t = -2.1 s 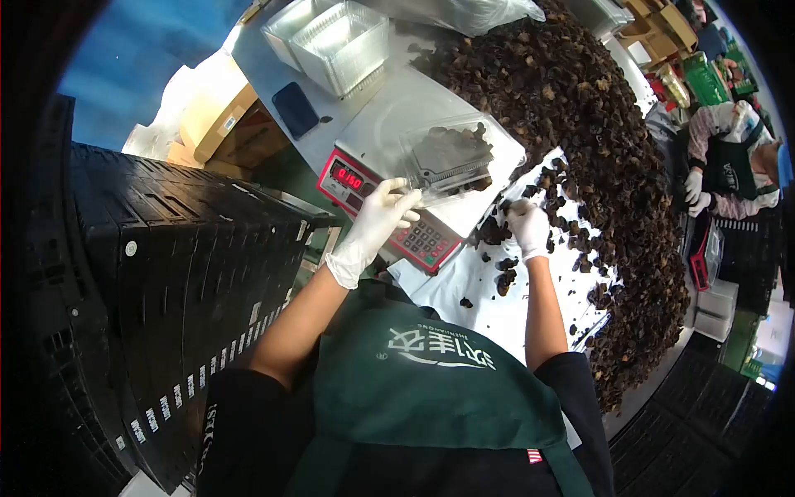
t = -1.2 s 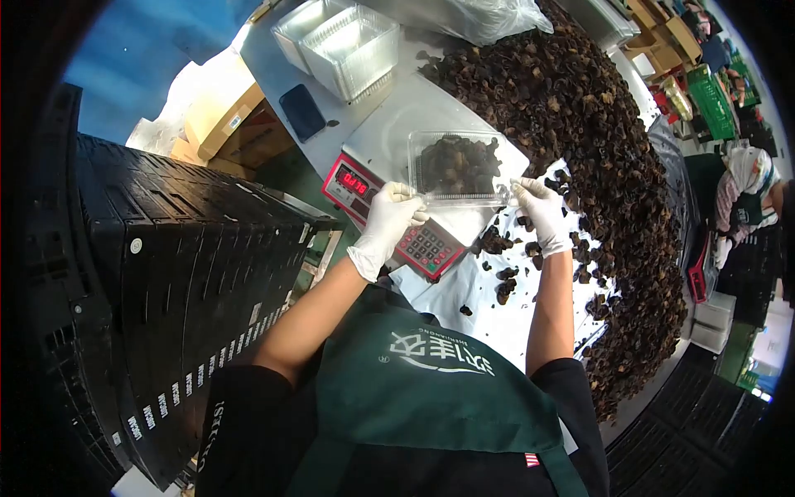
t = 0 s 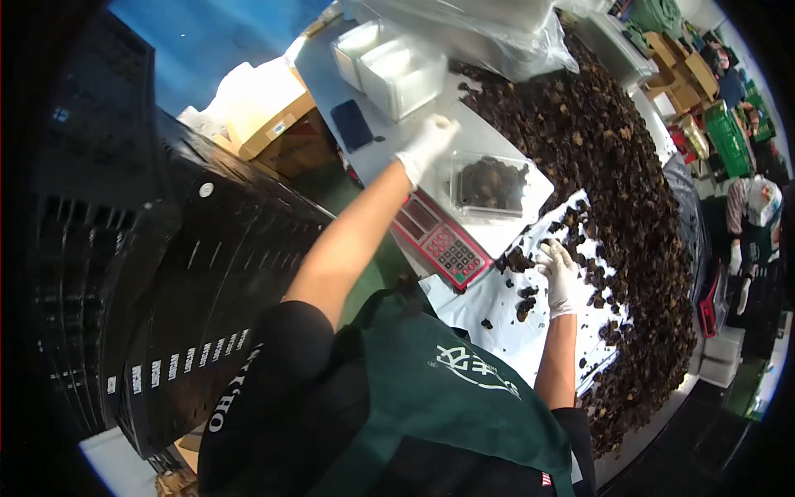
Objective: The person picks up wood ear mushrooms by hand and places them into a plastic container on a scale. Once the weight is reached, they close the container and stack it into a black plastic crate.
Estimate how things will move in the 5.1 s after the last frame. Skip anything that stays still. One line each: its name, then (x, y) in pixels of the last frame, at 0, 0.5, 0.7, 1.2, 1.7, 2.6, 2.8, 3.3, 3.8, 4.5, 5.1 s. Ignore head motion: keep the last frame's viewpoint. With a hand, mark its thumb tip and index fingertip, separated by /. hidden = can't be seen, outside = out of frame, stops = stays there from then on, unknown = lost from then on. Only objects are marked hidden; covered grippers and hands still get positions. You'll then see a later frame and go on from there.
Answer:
clear plastic clamshell container: (489, 185) (475, 178) hidden hidden hidden hidden hidden hidden hidden hidden hidden
clear plastic clamshell container: hidden hidden hidden hidden hidden (422, 78) (407, 69) (391, 10) (482, 175) (473, 170) (473, 170)
left hand: (457, 123)/(452, 130) (397, 241)/(319, 191) unknown
right hand: (553, 248)/(550, 242) (545, 196)/(530, 185) (489, 186)/(476, 181) (454, 196)/(440, 195) (477, 201)/(463, 197) (503, 322)/(497, 321) (501, 359)/(495, 358) (485, 322)/(483, 312) (549, 277)/(559, 269) (597, 384)/(597, 381) (606, 293)/(620, 279)

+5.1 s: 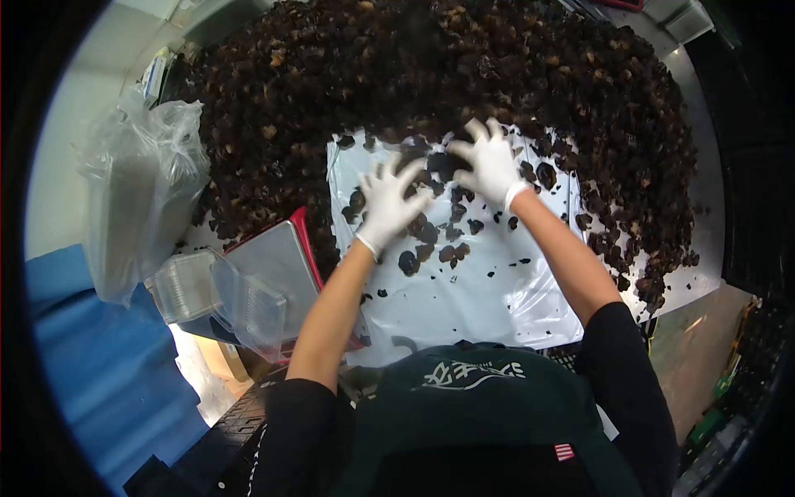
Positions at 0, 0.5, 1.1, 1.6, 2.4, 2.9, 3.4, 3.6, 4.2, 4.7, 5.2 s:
handful of wood ear mushrooms: hidden hidden (449, 251) (442, 265) (452, 268) (456, 294) (449, 293) (438, 263) (455, 255) (447, 242) (450, 244)
left hand: (428, 197)/(419, 163) (434, 299)/(436, 287) (452, 316)/(446, 287) (413, 312)/(399, 293) (460, 309)/(468, 287) (441, 349)/(446, 336) (440, 341)/(435, 327) (440, 303)/(437, 288) (414, 304)/(382, 259) (432, 273)/(418, 211) (452, 265)/(440, 238)
right hand: (463, 175)/(456, 144) (500, 224)/(492, 205) (496, 203)/(496, 176) (468, 231)/(466, 220) (469, 276)/(458, 246) (501, 336)/(487, 318) (483, 345)/(465, 328) (465, 297)/(451, 279) (501, 296)/(528, 239) (459, 266)/(455, 205) (450, 262)/(438, 239)

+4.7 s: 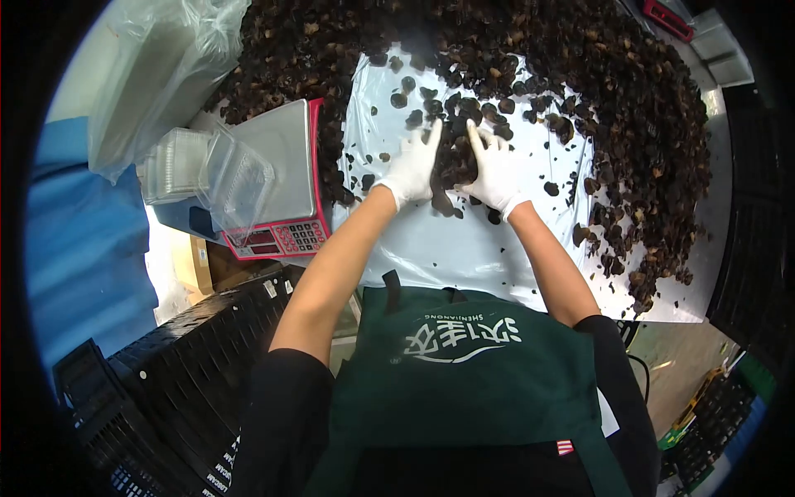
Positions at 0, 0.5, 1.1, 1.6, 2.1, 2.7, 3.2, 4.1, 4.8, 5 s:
clear plastic clamshell container: (236, 180) (236, 180) (236, 180) (263, 160) (270, 162) (270, 162) (270, 162) (270, 162) (296, 142) (270, 150)
handful of wood ear mushrooms: (455, 159) (458, 157) (228, 193) (263, 181) (273, 179) (273, 179) (273, 179) (273, 179) (302, 159) (278, 171)
small handful of wood ear mushrooms: hidden hidden hidden hidden hidden (459, 192) (412, 180) (226, 192) hidden hidden
left hand: (431, 187)/(435, 120) (456, 175)/(451, 142) (239, 204)/(204, 192) (254, 204)/(231, 172) (208, 275)/(198, 273) (220, 262)/(213, 256) (217, 258)/(213, 251) (222, 277)/(217, 269) (222, 269)/(220, 258) (241, 245)/(243, 228)
right hand: (460, 187)/(473, 122) (455, 171)/(448, 145) (224, 202)/(208, 189) (267, 177)/(251, 159) (422, 213)/(421, 177) (438, 274)/(440, 259) (409, 205)/(409, 169) (230, 191)/(227, 178) (258, 95)/(271, 85) (236, 91)/(251, 79)

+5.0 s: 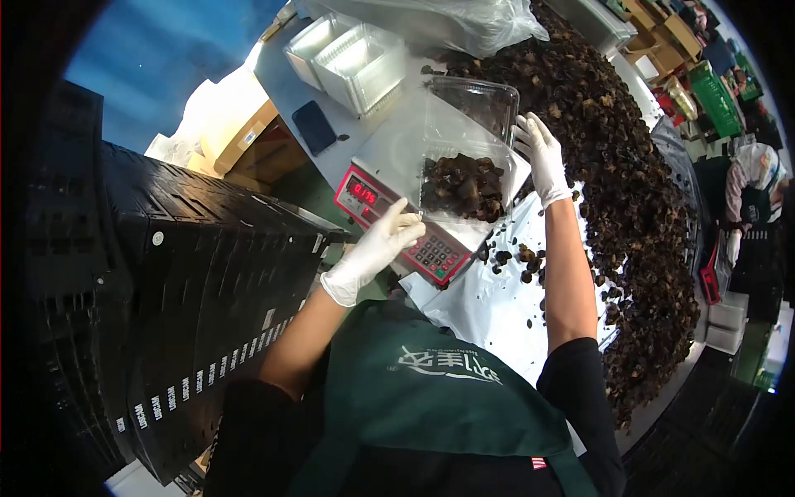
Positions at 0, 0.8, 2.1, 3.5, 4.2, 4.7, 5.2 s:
clear plastic clamshell container: (467, 162) (464, 186) hidden hidden hidden hidden hidden
clear plastic clamshell container: hidden hidden hidden hidden (352, 59) (324, 2) (425, 158)
left hand: (419, 225)/(405, 200) (424, 220)/(425, 218) unknown
right hand: (530, 119)/(526, 113) (508, 220)/(504, 221) (352, 203)/(331, 180) (401, 279)/(392, 266) (499, 336)/(496, 331) (505, 333)/(506, 326) (536, 272)/(542, 264)

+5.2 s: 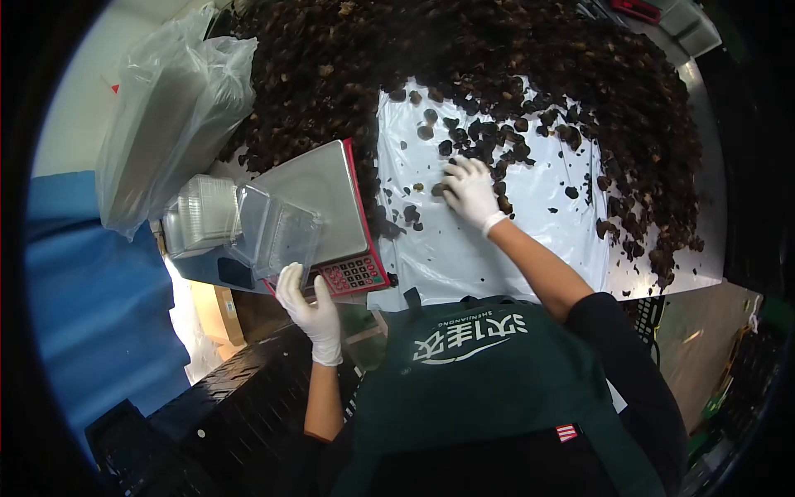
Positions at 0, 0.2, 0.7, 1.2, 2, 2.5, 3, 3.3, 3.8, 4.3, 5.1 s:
handful of wood ear mushrooms: hidden hidden hidden hidden (498, 192) (498, 202) (506, 235) (490, 253) (485, 257) (485, 246) (495, 228)
left hand: (317, 279)/(298, 267) (375, 253)/(362, 236) (427, 192)/(429, 188) (469, 116)/(470, 98) (473, 206)/(471, 201) (489, 231)/(490, 204) (461, 282)/(449, 246) (471, 293)/(462, 257) (454, 287)/(422, 250) (478, 301)/(443, 251) (497, 247)/(489, 216)
right hand: (448, 192)/(445, 181) (481, 191)/(479, 184) (647, 303)/(658, 290) (532, 86)/(534, 67) (543, 177)/(541, 163) (516, 213)/(511, 184) (559, 182)/(572, 160) (496, 222)/(493, 203) (461, 216)/(448, 196) (512, 295)/(521, 237) (504, 244)/(494, 212)

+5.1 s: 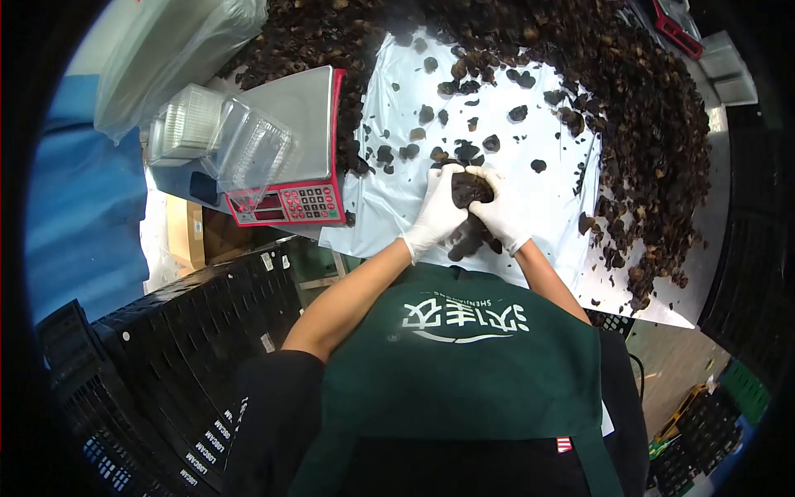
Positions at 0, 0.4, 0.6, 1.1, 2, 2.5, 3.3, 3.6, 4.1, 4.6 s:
clear plastic clamshell container: (251, 148) (251, 148) (251, 148) (251, 150) (262, 130) stops
handful of wood ear mushrooms: (470, 189) (301, 137) (241, 153) (253, 156) (268, 148) stops
small handful of wood ear mushrooms: hidden hidden hidden hidden (447, 168) (255, 128) hidden hidden hidden hidden
left hand: (465, 208)/(464, 172) (314, 158)/(283, 124) (254, 168)/(227, 143) (227, 198)/(207, 185) (223, 195)/(210, 186) (220, 238)/(210, 229) (226, 246)/(218, 239) (225, 246)/(217, 238) (201, 240)/(193, 234) (236, 203)/(230, 195)
right hand: (474, 206)/(471, 170) (309, 151)/(287, 118) (252, 158)/(228, 134) (374, 150)/(383, 103) (443, 189)/(446, 174) (252, 134)/(255, 125) (250, 154)/(246, 157) (240, 155)/(231, 149) (427, 202)/(430, 201) (424, 198)/(427, 199)

